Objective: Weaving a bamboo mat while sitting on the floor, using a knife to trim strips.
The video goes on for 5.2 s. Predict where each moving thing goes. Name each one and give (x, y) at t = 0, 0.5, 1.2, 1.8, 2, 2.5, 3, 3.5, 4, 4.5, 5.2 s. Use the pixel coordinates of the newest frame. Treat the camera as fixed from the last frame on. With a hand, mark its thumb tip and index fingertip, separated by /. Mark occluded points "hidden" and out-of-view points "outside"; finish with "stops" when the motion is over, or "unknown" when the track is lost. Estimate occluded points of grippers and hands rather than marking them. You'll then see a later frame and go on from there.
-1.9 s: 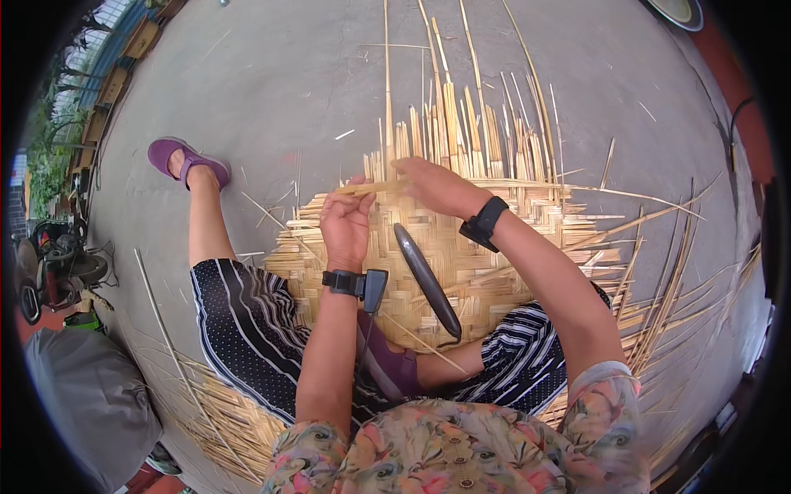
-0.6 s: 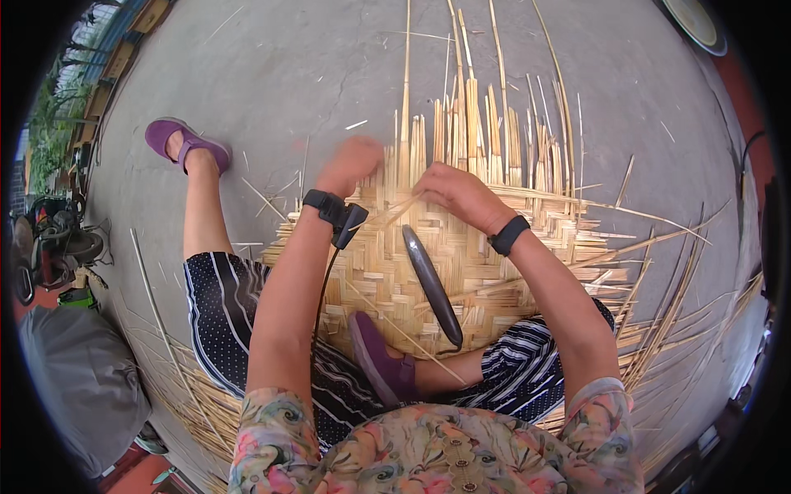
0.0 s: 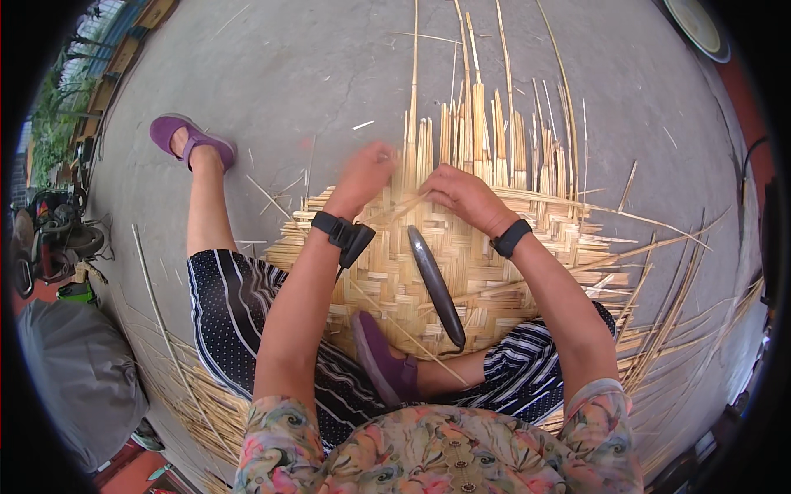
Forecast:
dark metal knife: (436, 287) (436, 287) (436, 287) (436, 287) (435, 298) (443, 318) (486, 353) (496, 326) stops
long thin pale bamboo strip: (536, 196) (533, 194) (536, 194) (521, 194) (563, 197) (643, 221) (677, 220) (643, 310) (594, 245) (513, 165) (562, 220)
tapered flat bamboo strip: (414, 80) (414, 80) (397, 75) (420, 63) stops
left hand: (399, 164)/(397, 156) (416, 171)/(410, 165) (413, 179)/(414, 162) (401, 213)/(386, 188) (435, 218)/(417, 176) (550, 193)/(545, 183) (572, 211)/(565, 214) (521, 198)/(522, 203) (512, 147)/(511, 153) (475, 133)/(497, 151) (460, 212)/(439, 174)
right hand: (429, 199)/(427, 193) (430, 175)/(435, 161) (424, 190)/(424, 175) (518, 207)/(519, 187) (445, 306)/(449, 273) (467, 330)/(464, 318) (511, 363)/(506, 348) (520, 301)/(518, 296) (530, 165)/(531, 160) (519, 151)/(521, 142) (543, 190)/(545, 189)

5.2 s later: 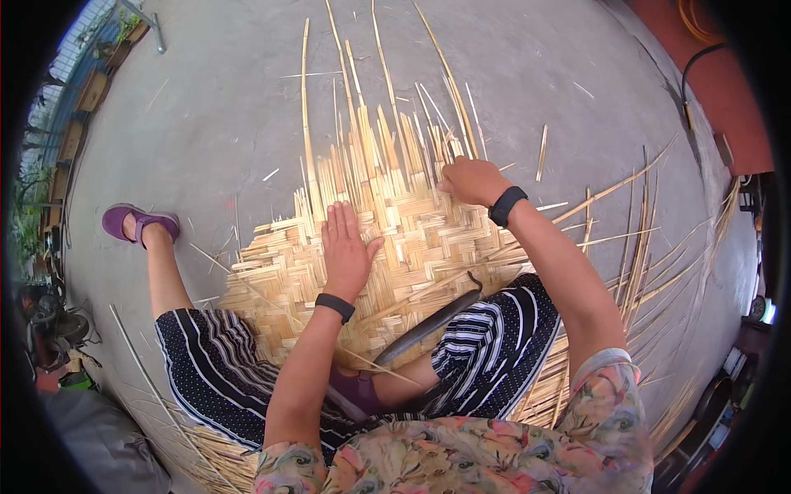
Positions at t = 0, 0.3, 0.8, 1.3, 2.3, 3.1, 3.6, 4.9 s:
long thin pale bamboo strip: (476, 207) (548, 234) (542, 237) (552, 244) (564, 245) stops
left hand: (372, 230)/(343, 202) (425, 196)/(438, 173) (449, 197)/(446, 189) (436, 193)/(422, 185) (444, 203)/(424, 200) (451, 210)/(425, 199) (457, 214)/(421, 196) (467, 249)/(489, 232)
right hand: (449, 186)/(453, 184) (463, 196)/(468, 195) (460, 166)/(459, 161) (462, 164)/(462, 160) (493, 176)/(510, 154) (521, 313)/(522, 300) stops

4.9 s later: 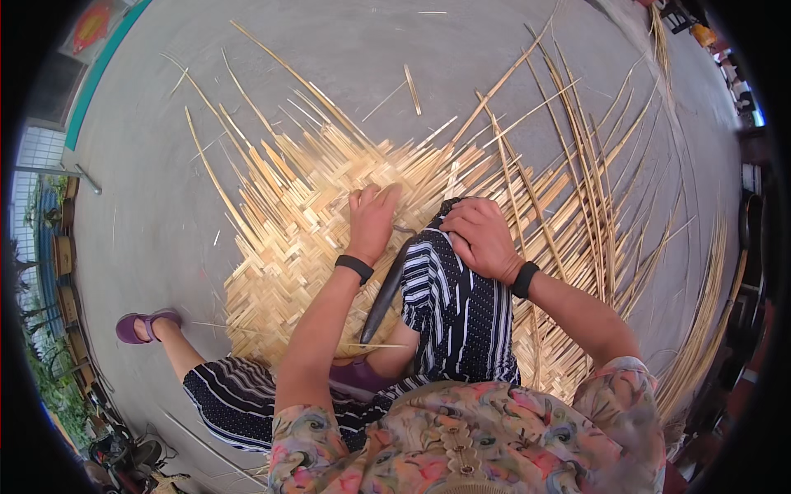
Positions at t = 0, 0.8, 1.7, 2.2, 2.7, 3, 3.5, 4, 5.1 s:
dark metal knife: (386, 293) (386, 293) (396, 290) (276, 227) (275, 208) (360, 316) stops
tapered flat bamboo strip: (210, 170) (210, 170) (199, 171) (190, 171) (176, 206) (247, 274) (277, 277) (276, 256) (355, 122)
left hand: (389, 208)/(398, 183) (392, 227)/(393, 221) (219, 180)/(216, 177) (223, 187)/(227, 183) (206, 199)/(211, 189) (294, 262)/(302, 252) (272, 278)/(264, 272) (265, 263)/(263, 259) (302, 167)/(298, 170)
right hand: (456, 238)/(450, 228) (456, 238)/(449, 231) (400, 275)/(395, 275) (304, 233)/(286, 222) (285, 215)/(278, 204) (347, 268)/(345, 268) (403, 235)/(414, 228) (305, 226)/(309, 218) (364, 166)/(361, 163)

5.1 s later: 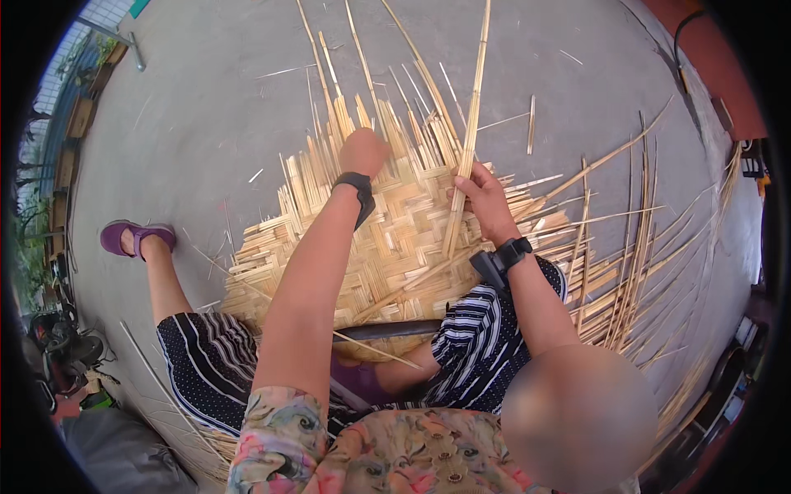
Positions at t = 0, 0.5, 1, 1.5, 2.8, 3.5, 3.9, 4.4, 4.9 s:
tapered flat bamboo strip: (471, 130) (457, 128) (436, 101) (356, 171) (344, 194) (341, 173) (337, 192) (323, 205) (337, 186)
left hand: (385, 142)/(378, 144) (379, 147)/(374, 148) (395, 147)/(388, 129) (356, 172)/(361, 165) (424, 163)/(420, 160) (325, 174)/(316, 172) (301, 212)/(292, 202) (328, 158)/(331, 150) (349, 171)/(347, 153)
right hand: (457, 177)/(453, 171) (443, 162)/(439, 157) (435, 165)/(435, 160) (428, 158)/(433, 160) (426, 152)/(427, 135) (421, 186)/(422, 158) (423, 186)/(412, 155) (366, 192)/(367, 188) (371, 159)/(375, 153)

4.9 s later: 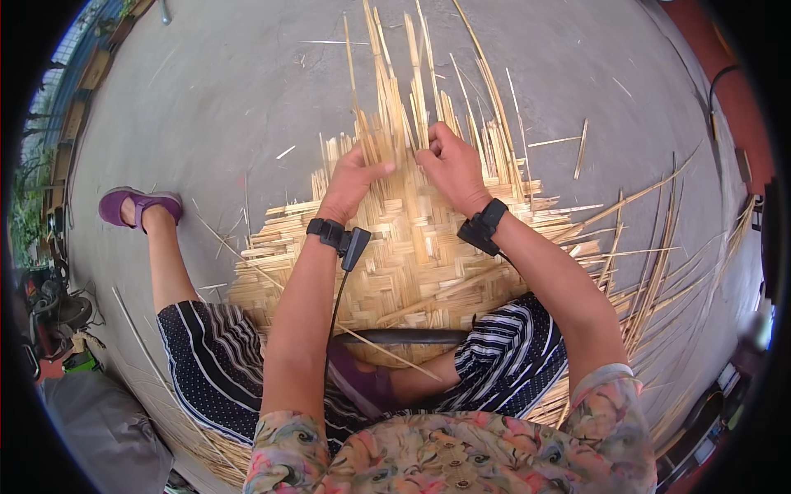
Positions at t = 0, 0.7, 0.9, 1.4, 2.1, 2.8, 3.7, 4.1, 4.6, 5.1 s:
tapered flat bamboo strip: (389, 185) (389, 185) (348, 198) (333, 223) (348, 172) (419, 165) hidden hidden hidden hidden
long golden bamboo strip: (569, 237) (569, 237) (569, 237) (569, 237) (569, 237) (569, 237) (569, 237) (547, 227) (490, 313) (497, 270)
left hand: (395, 164)/(393, 144) (352, 189)/(355, 179) (306, 210)/(309, 206) (325, 160)/(329, 163) (351, 180)/(352, 165) (370, 197)/(347, 164) (476, 359)/(487, 345) (466, 356)/(478, 339) (361, 308)/(354, 293) (396, 226)/(390, 201)
right hand: (422, 155)/(426, 149) (474, 195)/(470, 169) (422, 196)/(413, 180) (372, 202)/(368, 198) (368, 184)/(368, 174) (462, 195)/(465, 164) (495, 245)/(494, 239) (515, 225)/(509, 219) (453, 296)/(451, 283) (460, 249)/(466, 242)

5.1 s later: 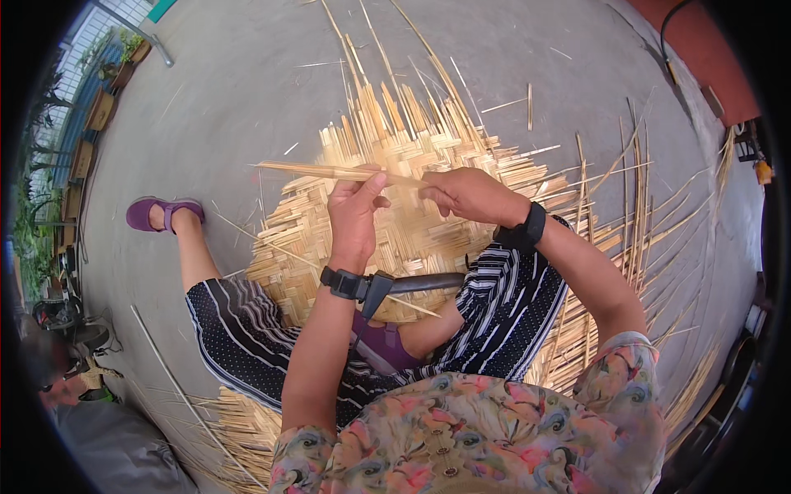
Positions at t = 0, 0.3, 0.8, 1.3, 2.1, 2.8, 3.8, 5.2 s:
long golden bamboo strip: (463, 191) (460, 130) (442, 107) (433, 120) (450, 122) (450, 129) (431, 128) (436, 132)
left hand: (379, 174)/(372, 160) (390, 126)/(392, 124) (393, 110)/(393, 115) (398, 107)/(394, 96) (326, 148)/(331, 152) (352, 138)/(347, 126) (309, 163)/(312, 153) (326, 181)/(322, 173)
right hand: (432, 186)/(438, 183) (435, 111)/(431, 119) (430, 101)/(420, 112) (424, 120)/(419, 113) (391, 149)/(390, 142) (394, 140)/(403, 142) (375, 135)/(369, 126) (382, 140)/(373, 127)

